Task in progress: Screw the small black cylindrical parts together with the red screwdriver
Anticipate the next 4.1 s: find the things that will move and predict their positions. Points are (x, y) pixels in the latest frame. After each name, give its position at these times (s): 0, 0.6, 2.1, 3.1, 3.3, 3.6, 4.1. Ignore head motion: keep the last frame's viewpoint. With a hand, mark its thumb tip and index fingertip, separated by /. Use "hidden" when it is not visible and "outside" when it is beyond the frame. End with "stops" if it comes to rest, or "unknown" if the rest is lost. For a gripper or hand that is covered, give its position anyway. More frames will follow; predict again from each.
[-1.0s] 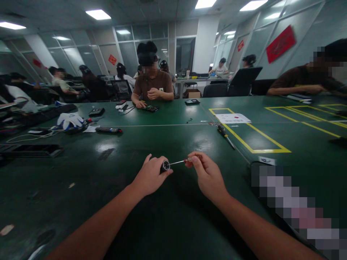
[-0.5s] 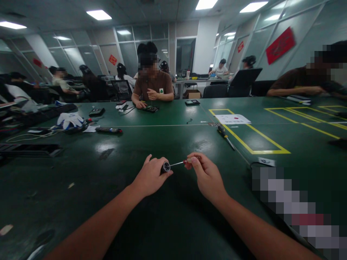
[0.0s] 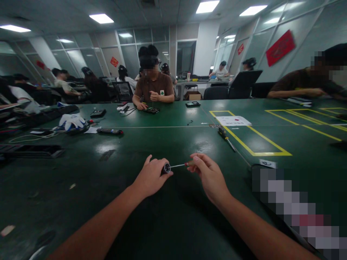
right hand: (193, 155)/(189, 157) (198, 152)/(194, 156) (199, 150)/(194, 158) (191, 158)/(187, 161) (191, 161)/(185, 161) (191, 159)/(187, 160) (193, 155)/(188, 158)

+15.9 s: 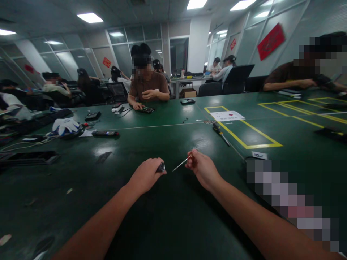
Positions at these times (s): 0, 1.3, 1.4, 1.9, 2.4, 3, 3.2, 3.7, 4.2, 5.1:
red screwdriver: (187, 159) (185, 163) (186, 160) (181, 157) stops
right hand: (191, 146)/(188, 154) (188, 148)/(185, 157) (190, 147)/(188, 155) (187, 150)/(183, 152) (186, 152)/(182, 155) (183, 154)/(180, 155) (185, 153)/(181, 155) (186, 152)/(180, 157) (186, 151)/(180, 155) (185, 151)/(181, 153)

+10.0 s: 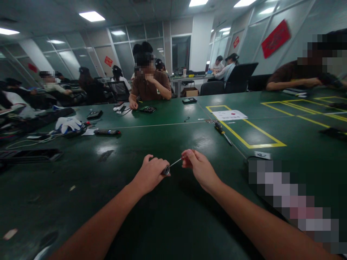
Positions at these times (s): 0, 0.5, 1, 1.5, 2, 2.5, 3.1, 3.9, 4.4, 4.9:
small black cylindrical assembly: (165, 170) (162, 165) (161, 164) (161, 164) (163, 165) (161, 165) (162, 166) (162, 165) (162, 167) (161, 168)
left hand: (167, 172)/(168, 169) (164, 168)/(164, 165) (165, 168)/(163, 165) (165, 167)/(163, 165) (167, 169)/(165, 166) (163, 167)/(163, 163) (165, 168)/(164, 165) (165, 169)/(164, 166) (164, 170)/(163, 167) (163, 171)/(162, 168)
right hand: (186, 148)/(182, 155) (187, 150)/(182, 153) (185, 152)/(180, 153) (190, 148)/(180, 154) (189, 149)/(185, 155) (192, 145)/(188, 150) (185, 153)/(181, 154) stops

